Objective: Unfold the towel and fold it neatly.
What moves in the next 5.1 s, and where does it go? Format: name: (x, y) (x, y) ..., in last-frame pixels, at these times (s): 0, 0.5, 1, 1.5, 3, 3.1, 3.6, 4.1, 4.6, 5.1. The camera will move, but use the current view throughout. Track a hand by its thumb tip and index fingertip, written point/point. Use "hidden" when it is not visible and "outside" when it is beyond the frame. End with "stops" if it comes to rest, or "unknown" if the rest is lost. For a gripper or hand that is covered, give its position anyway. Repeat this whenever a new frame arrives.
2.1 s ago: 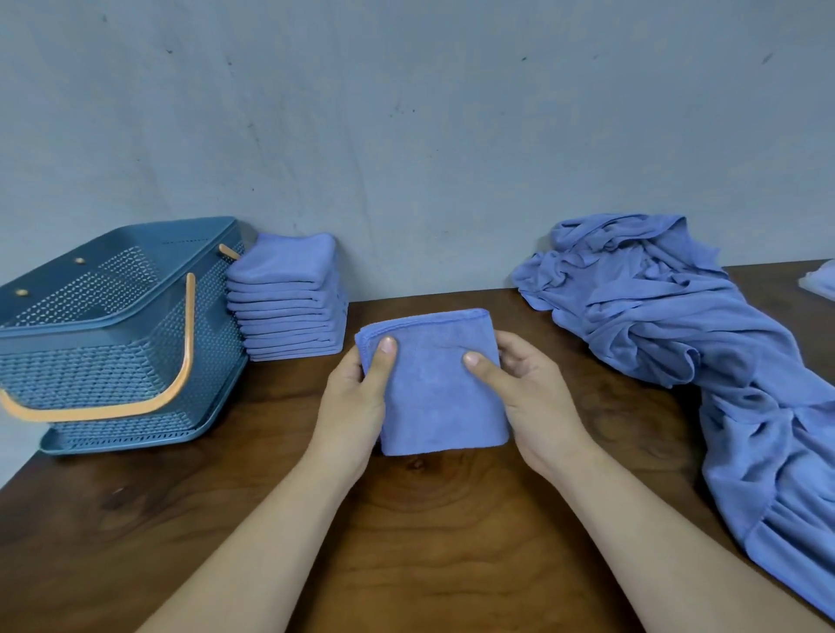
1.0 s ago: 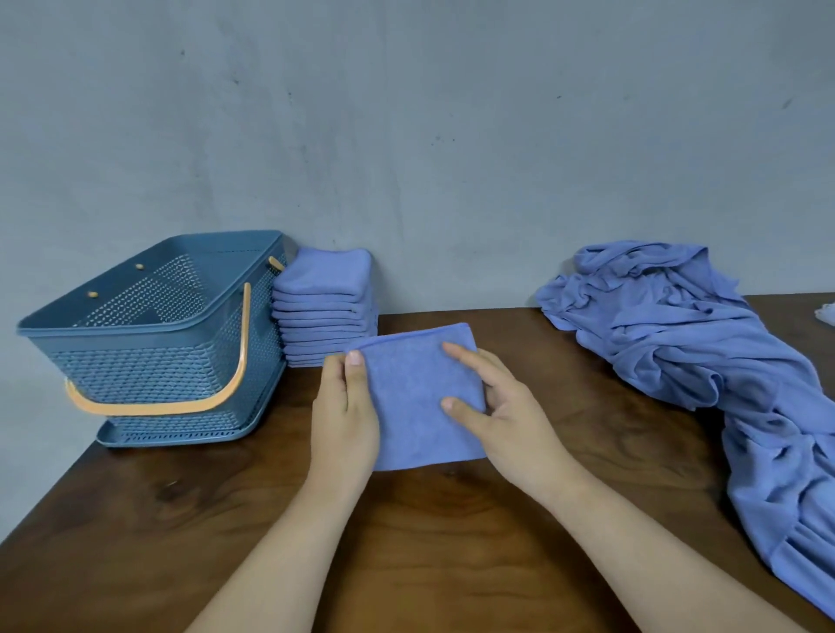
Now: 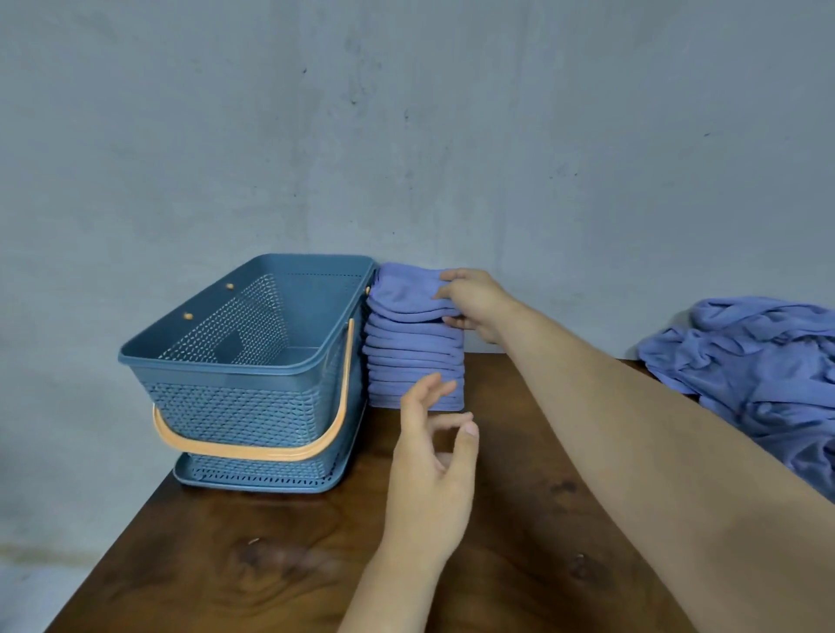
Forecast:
long blue towel: (759, 315) (759, 315) (759, 315) (759, 315) (723, 316) (732, 300) (551, 376) (575, 453) (599, 550) (594, 522)
left hand: (465, 418)/(438, 373) (455, 433)/(442, 384) (469, 445)/(462, 394) (522, 474)/(519, 421) (579, 477)/(578, 451) (578, 476)/(577, 449) (499, 412)/(487, 390) (594, 440)/(579, 466) (612, 497)/(591, 480) (517, 434)/(521, 443)
right hand: (438, 295)/(440, 280) (383, 294)/(392, 286) (361, 325)/(386, 283) (551, 406)/(550, 361) (796, 316)/(799, 328) (802, 282)/(796, 295) (716, 346)/(706, 304) (638, 459)/(623, 440) (654, 491)/(640, 454) (750, 455)/(717, 460)

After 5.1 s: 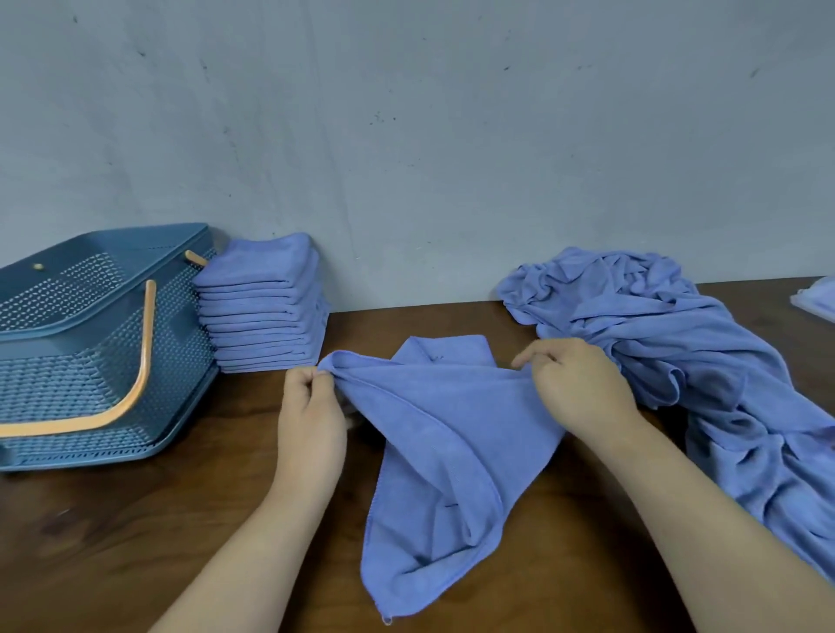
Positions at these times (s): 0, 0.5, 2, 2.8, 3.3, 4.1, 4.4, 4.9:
long blue towel: (444, 450) (456, 501) (422, 490) (476, 539) (480, 531) (481, 517) (484, 522) (485, 525)
left hand: (323, 372)/(334, 381) (450, 433)/(449, 448) (409, 420)/(410, 429) (440, 445)/(417, 468) (398, 405)/(378, 386) (379, 391)/(371, 376) (392, 412)/(413, 388) (382, 415)/(398, 396)
right hand: (544, 364)/(518, 373) (456, 411)/(442, 377) (486, 382)/(481, 375) (469, 419)/(461, 383) (474, 402)/(484, 386) (494, 377)/(477, 348) (470, 398)/(469, 423) (459, 445)/(445, 367)

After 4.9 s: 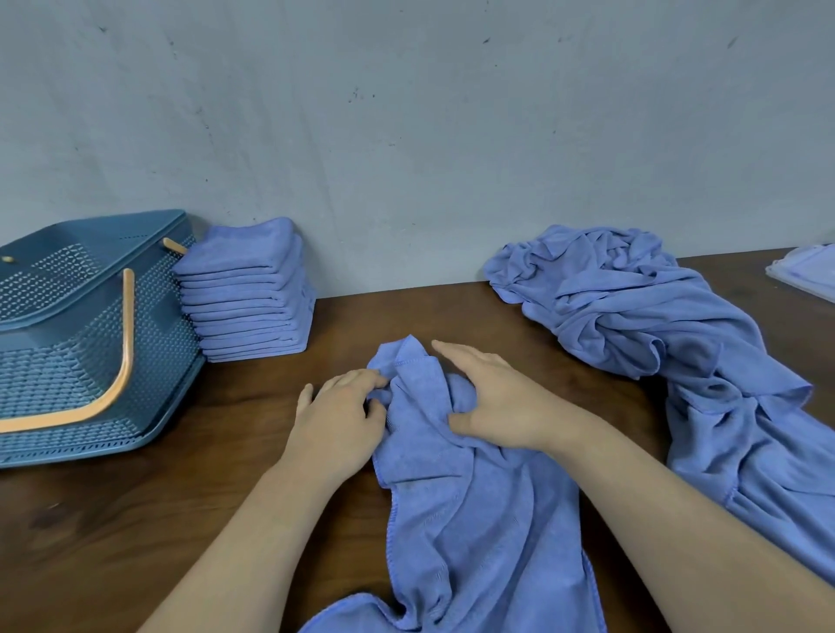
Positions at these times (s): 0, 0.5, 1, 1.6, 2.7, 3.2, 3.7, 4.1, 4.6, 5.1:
long blue towel: (476, 496) (469, 482) (457, 482) (451, 473) (443, 462) (437, 468) (449, 483) (450, 489) (453, 472) (449, 483)
left hand: (372, 397)/(388, 378) (360, 395)/(373, 371) (380, 395)/(371, 377) (375, 392)/(371, 367) (397, 414)/(375, 368) (356, 429)/(359, 412) (361, 603)/(359, 548) outside/(340, 602) outside outside
right hand: (450, 421)/(433, 346) (479, 333)/(482, 338) (479, 369)/(457, 357) (462, 376)/(470, 351) (474, 356)/(476, 332) (534, 418)/(515, 384) (574, 488)/(559, 461) (600, 539)/(589, 530) outside (636, 616)/(620, 598)

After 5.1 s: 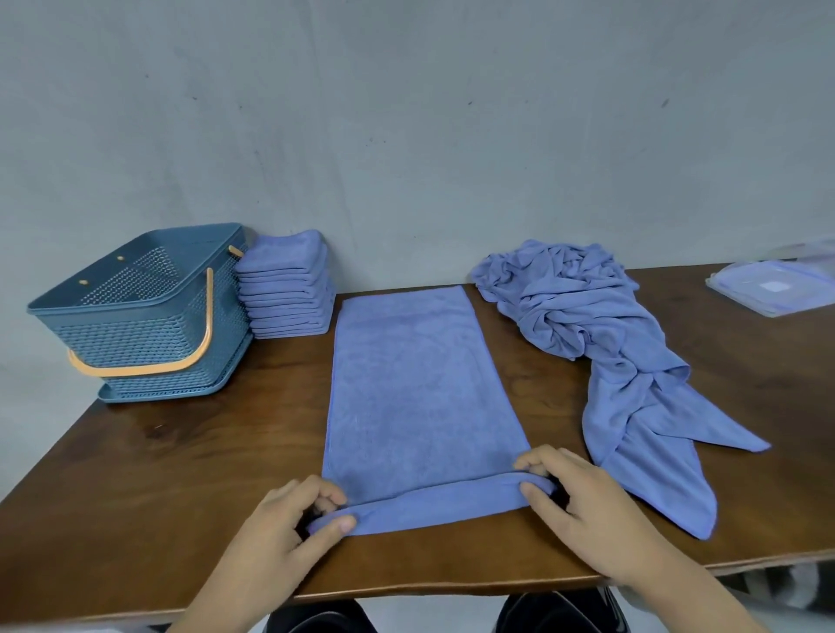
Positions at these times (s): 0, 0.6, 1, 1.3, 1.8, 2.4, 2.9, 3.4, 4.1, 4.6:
long blue towel: (417, 411) (421, 404) (425, 440) (420, 413) (423, 409) (427, 409) (421, 402) (422, 457) (426, 463) (424, 454)
left hand: (349, 523)/(343, 502) (325, 499)/(331, 495) (312, 480)/(334, 481) (321, 388)/(338, 401) (360, 340)/(361, 331) (365, 337)/(353, 316) (372, 366)/(374, 352) (367, 429)/(367, 391) (376, 393)/(362, 353) (351, 378)/(355, 373)
right hand: (526, 493)/(517, 482) (556, 450)/(541, 450) (551, 441)/(535, 441) (521, 363)/(506, 366) (471, 335)/(465, 324) (459, 325)/(466, 307) (453, 369)/(449, 344) (466, 425)/(462, 382) (461, 383)/(461, 350) (488, 379)/(475, 380)

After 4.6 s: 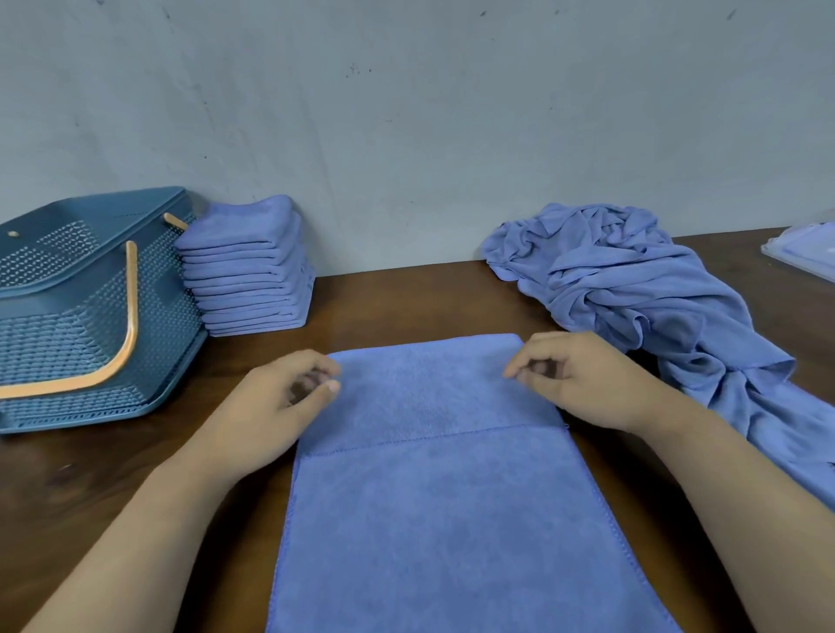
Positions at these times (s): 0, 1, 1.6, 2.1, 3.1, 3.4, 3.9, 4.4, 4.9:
left hand: (337, 386)/(342, 379) (305, 415)/(280, 410) (339, 400)/(347, 379) (320, 384)/(329, 386) (328, 390)/(340, 375) (320, 376)/(336, 362) (325, 389)/(337, 367) (323, 372)/(308, 352) (322, 415)/(303, 377)
right hand: (523, 380)/(508, 383) (530, 396)/(525, 390) (510, 370)/(507, 371) (546, 347)/(522, 356) (526, 352)/(505, 345) (524, 359)/(502, 351) (522, 360)/(502, 349) (495, 384)/(479, 365) (494, 382)/(473, 355)

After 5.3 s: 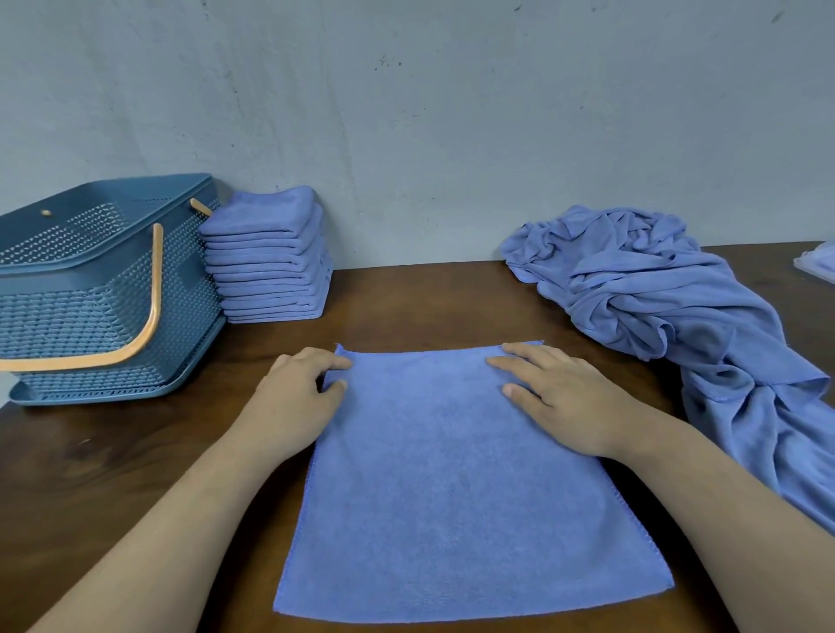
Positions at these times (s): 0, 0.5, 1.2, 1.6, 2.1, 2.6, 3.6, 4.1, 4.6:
long blue towel: (453, 483) (450, 483) (448, 457) (447, 454) (458, 463) (458, 447) (458, 447) (456, 443) (458, 436)
left hand: (340, 381)/(352, 362) (415, 408)/(419, 372) (356, 380)/(349, 344) (407, 423)/(397, 366) (428, 381)/(411, 351) (437, 389)/(400, 338) (399, 500)/(348, 421) (476, 567)/(461, 562) (525, 539)/(500, 513)
right hand: (508, 382)/(489, 355) (452, 432)/(434, 378) (491, 381)/(487, 339) (473, 468)/(469, 391) (458, 417)/(446, 370) (493, 373)/(498, 330) (554, 513)/(561, 419) (563, 552)/(520, 547) (555, 538)/(540, 529)

